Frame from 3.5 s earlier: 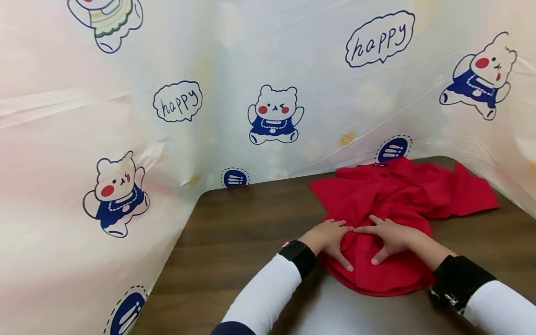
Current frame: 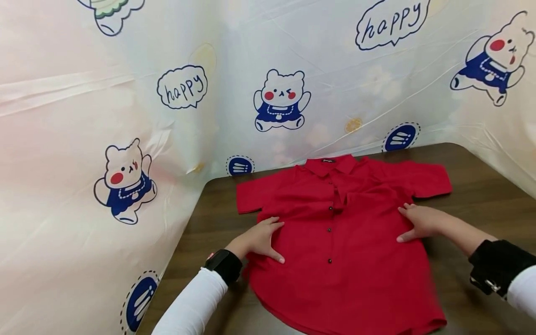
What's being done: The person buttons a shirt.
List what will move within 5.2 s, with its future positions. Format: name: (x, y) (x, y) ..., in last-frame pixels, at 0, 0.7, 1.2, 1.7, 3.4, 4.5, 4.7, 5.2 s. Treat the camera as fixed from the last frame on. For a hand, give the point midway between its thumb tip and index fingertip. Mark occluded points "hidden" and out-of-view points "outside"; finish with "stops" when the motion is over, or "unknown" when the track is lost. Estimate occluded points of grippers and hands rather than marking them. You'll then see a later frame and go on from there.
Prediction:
red short-sleeved shirt: (339, 229) (345, 229) (346, 229) (344, 190) (350, 218) (345, 237) stops
left hand: (277, 242) (258, 220) (260, 216) (250, 173) (281, 222) (275, 228) (294, 206) (314, 199)

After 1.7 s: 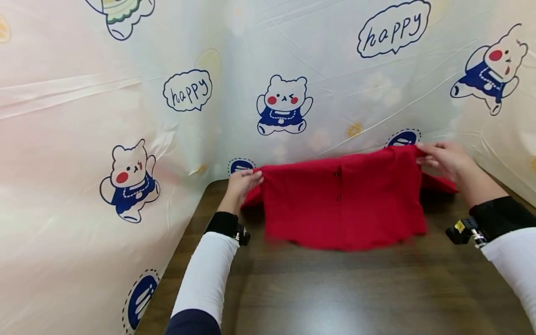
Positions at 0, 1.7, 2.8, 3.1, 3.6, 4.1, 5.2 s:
red short-sleeved shirt: (344, 194) (350, 221) (345, 240) (345, 240) (342, 241) stops
left hand: (252, 175) (281, 223) (275, 230) (295, 208) (314, 202) (316, 201) (321, 195)
right hand: (411, 152) (407, 212) unknown

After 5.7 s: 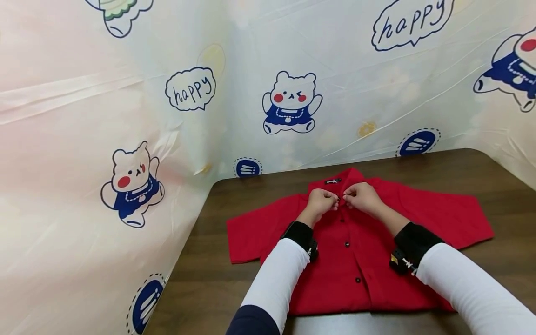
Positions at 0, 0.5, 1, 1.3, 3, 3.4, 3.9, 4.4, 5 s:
left hand: (331, 198) (332, 200) (331, 197) (332, 200) (300, 241) (298, 237) (314, 216) (327, 210) (330, 213)

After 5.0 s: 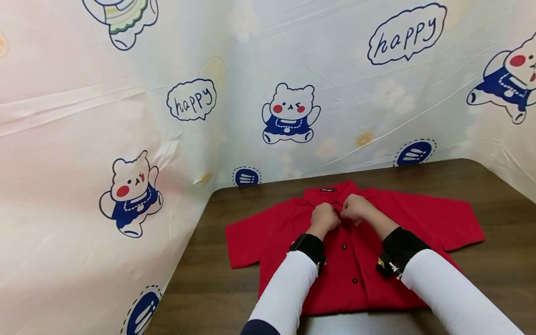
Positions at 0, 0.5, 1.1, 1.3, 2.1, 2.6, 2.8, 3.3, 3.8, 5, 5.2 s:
left hand: (329, 222) (331, 214) (330, 209) (330, 211) (330, 211) (331, 252) (334, 255) (337, 253) (340, 245) stops
right hand: (339, 216) (334, 213) (333, 216) (333, 217) (334, 214) (343, 252) (346, 249) (348, 250) (342, 242) (340, 245) (341, 247)

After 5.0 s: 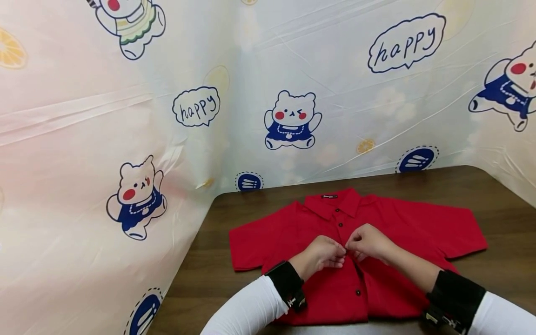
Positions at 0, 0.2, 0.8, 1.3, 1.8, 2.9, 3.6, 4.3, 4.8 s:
red short-sleeved shirt: (352, 255) (352, 256) (352, 255) (352, 255) (352, 255) (353, 255) (353, 256) (351, 256) (345, 237)
left hand: (339, 253) (339, 253) (339, 251) (336, 249) (337, 251) (338, 251) (338, 251) (299, 288) (296, 268)
right hand: (340, 250) (341, 252) (342, 254) (343, 256) (345, 255) (343, 254) (344, 256) (379, 274) (370, 255)

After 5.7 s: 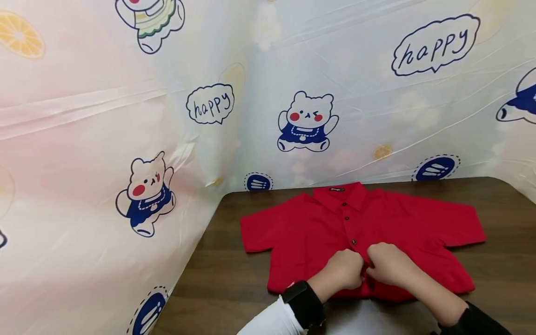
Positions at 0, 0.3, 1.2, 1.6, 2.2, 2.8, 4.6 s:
right hand: (368, 271) (367, 272) (355, 267) (357, 269) (357, 275) (359, 274) (436, 294)

